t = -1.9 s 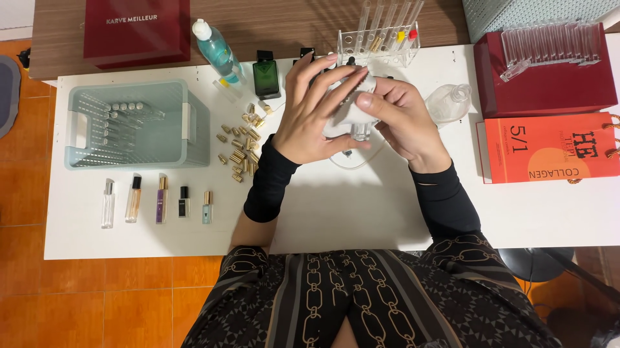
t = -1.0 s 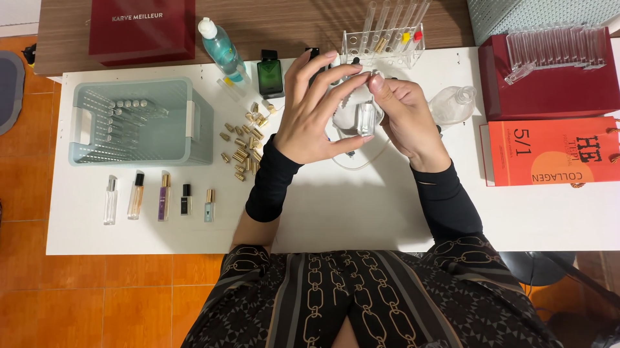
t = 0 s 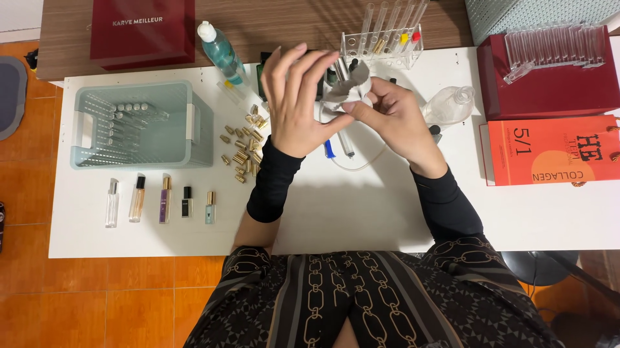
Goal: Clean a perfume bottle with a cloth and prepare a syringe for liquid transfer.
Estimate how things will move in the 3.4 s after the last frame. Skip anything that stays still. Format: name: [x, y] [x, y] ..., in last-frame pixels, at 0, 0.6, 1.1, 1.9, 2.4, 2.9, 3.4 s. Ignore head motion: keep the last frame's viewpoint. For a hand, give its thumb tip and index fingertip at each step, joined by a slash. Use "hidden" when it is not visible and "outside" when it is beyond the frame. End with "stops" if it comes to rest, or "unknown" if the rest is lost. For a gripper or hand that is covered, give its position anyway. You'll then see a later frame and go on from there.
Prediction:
small clear glass perfume bottle: [345, 77] [354, 78] [387, 112] [383, 96] [383, 122] [408, 140] [215, 78]
white cloth: [349, 92] [354, 97] [392, 87] [391, 140] [392, 132] [408, 147] [378, 175]
left hand: [352, 109]/[333, 57] [368, 121]/[339, 67] [380, 128]/[373, 108] [396, 127]/[363, 114] [386, 104]/[383, 69] [400, 142]/[406, 122] [205, 83]/[201, 68]
right hand: [349, 106]/[345, 100] [361, 100]/[351, 81] [409, 81]/[388, 104] [396, 77]/[378, 115] [399, 125]/[378, 131] [428, 132]/[400, 134] [383, 172]/[373, 184]

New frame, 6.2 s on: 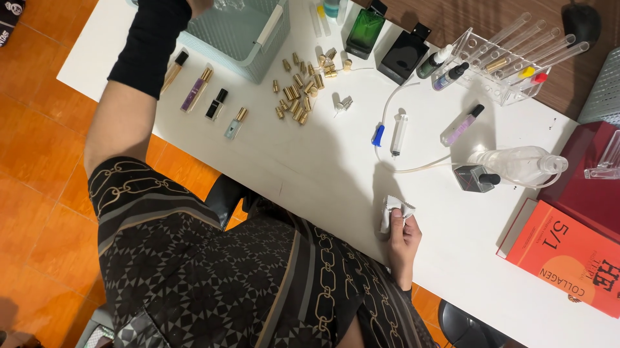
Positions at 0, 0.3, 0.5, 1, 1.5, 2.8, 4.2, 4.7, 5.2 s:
white cloth: [395, 212] [399, 212] [396, 214] [397, 216] [402, 213] [609, 218] [591, 245] [586, 241] [585, 241]
right hand: [397, 213]/[389, 210] [401, 213]/[390, 211] [393, 213]/[384, 209] [388, 211]/[379, 204] [388, 204]/[379, 198] [608, 227]/[601, 222] [571, 222]/[601, 209] [566, 222]/[592, 207] [571, 230]/[592, 218]

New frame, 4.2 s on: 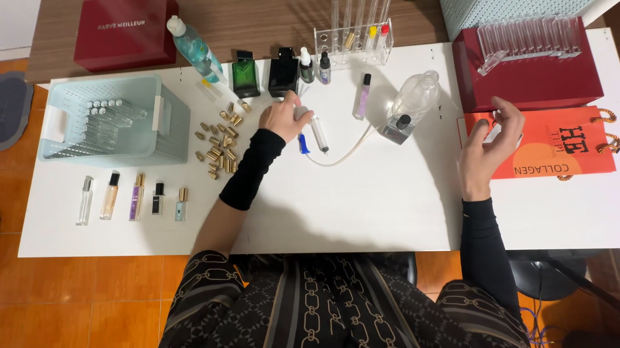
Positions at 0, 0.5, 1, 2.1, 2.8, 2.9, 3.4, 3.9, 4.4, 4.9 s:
white cloth: [494, 130] [490, 129] [492, 130] [482, 141] stops
plastic syringe: [319, 134] [319, 134] [319, 134] [324, 94] [340, 126] [335, 117] [331, 116] [334, 107] [319, 116] [324, 112]
clear tube with blue clamp: [303, 144] [302, 145] [300, 150] [250, 165] [224, 144] [221, 137] [228, 128] [222, 120] stops
left hand: [311, 112]/[295, 105] [304, 112]/[292, 105] [299, 121]/[292, 102] [283, 147]/[292, 131] [264, 115]/[273, 102] [265, 113]/[270, 104] [271, 110]/[274, 101] [268, 101]/[268, 93] stops
right hand: [486, 123]/[494, 101] [483, 126]/[489, 103] [491, 129]/[495, 111] [315, 110]/[314, 92] [329, 135]/[326, 101] [325, 128]/[321, 92] [325, 129]/[326, 102] [324, 116]/[329, 88] [312, 126]/[313, 99] [315, 120]/[317, 95]

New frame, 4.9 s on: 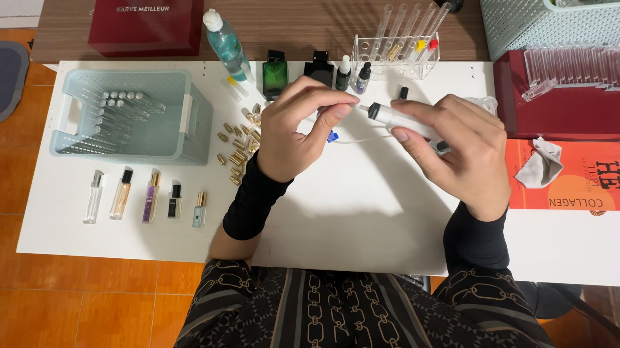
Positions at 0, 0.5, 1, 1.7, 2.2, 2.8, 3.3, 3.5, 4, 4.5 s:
plastic syringe: [404, 122] [399, 122] [388, 130] [443, 121] [505, 108] [469, 95] [356, 102] [344, 102] [334, 113] [334, 130]
clear tube with blue clamp: [332, 136] [330, 135] [338, 128] [347, 122] [360, 124] [352, 73] [301, 102] [287, 106] [289, 105] [287, 84]
left hand: [347, 106]/[351, 99] [348, 108]/[351, 101] [330, 107]/[343, 110] [350, 109]/[357, 102] [360, 106]/[366, 117] [351, 104]/[345, 70] [328, 91]/[358, 97] [313, 90]/[347, 83] [293, 92]/[333, 108] [288, 91]/[321, 110]
right hand: [394, 130]/[404, 104] [391, 134]/[398, 108] [382, 142]/[386, 117] [432, 128]/[436, 106] [509, 110]/[513, 92] [477, 101]/[483, 84] [387, 126]/[407, 92] [374, 132]/[384, 132] [354, 151]/[361, 146] [355, 174]/[362, 171]

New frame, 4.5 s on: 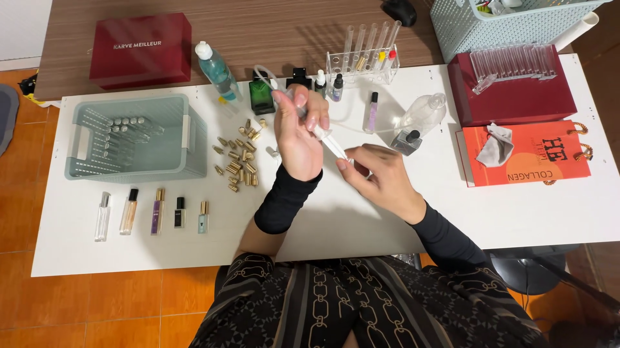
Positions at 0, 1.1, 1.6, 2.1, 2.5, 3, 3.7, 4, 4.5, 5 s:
plastic syringe: [318, 130] [328, 118] [373, 121] [470, 103] [452, 86] [457, 104] [453, 113] [458, 122] [491, 137] [367, 150]
clear tube with blue clamp: [271, 89] [260, 93] [308, 99] [362, 165] [355, 169] [351, 177] [366, 150] [381, 152] [331, 186] [333, 155]
left hand: [272, 93]/[303, 108] [268, 98]/[301, 90] [320, 112]/[336, 99] [355, 141]/[368, 128] [366, 116]/[370, 111] [377, 132]/[382, 131] [379, 135]/[384, 135] [380, 142]/[386, 146] [361, 145]/[367, 155] [266, 104]/[279, 110]
right hand: [340, 163]/[345, 161] [379, 149]/[394, 147] [380, 134]/[373, 112] [492, 104]/[466, 102] [471, 78]/[450, 81] [540, 108]/[462, 123] [541, 100]/[465, 124] [543, 109]/[467, 134] [569, 133]/[507, 162] [343, 161]/[344, 125]

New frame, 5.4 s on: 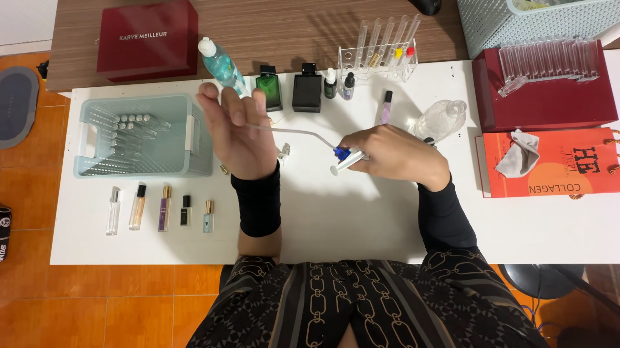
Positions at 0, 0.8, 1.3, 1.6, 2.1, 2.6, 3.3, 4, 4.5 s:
plastic syringe: [351, 159] [366, 151] [367, 143] [375, 129] [377, 130] [372, 119] [544, 133] outside hidden
clear tube with blue clamp: [341, 153] [334, 122] [324, 104] [338, 110] [338, 111] [352, 117] [345, 144] [376, 141] [376, 141]
left hand: [202, 102]/[214, 97] [335, 128]/[335, 96] [314, 100]/[316, 81] [322, 101]/[330, 94] [323, 99]/[329, 92] [348, 115]/[348, 111] [341, 133]/[344, 119] [366, 146]/[366, 127] [374, 147]/[373, 122]
right hand: [351, 170]/[341, 145] [371, 149]/[338, 118] [351, 150]/[337, 114] [346, 129]/[346, 109] [349, 130]/[348, 112] [347, 130]/[363, 116] [523, 127]/[520, 124] outside unknown

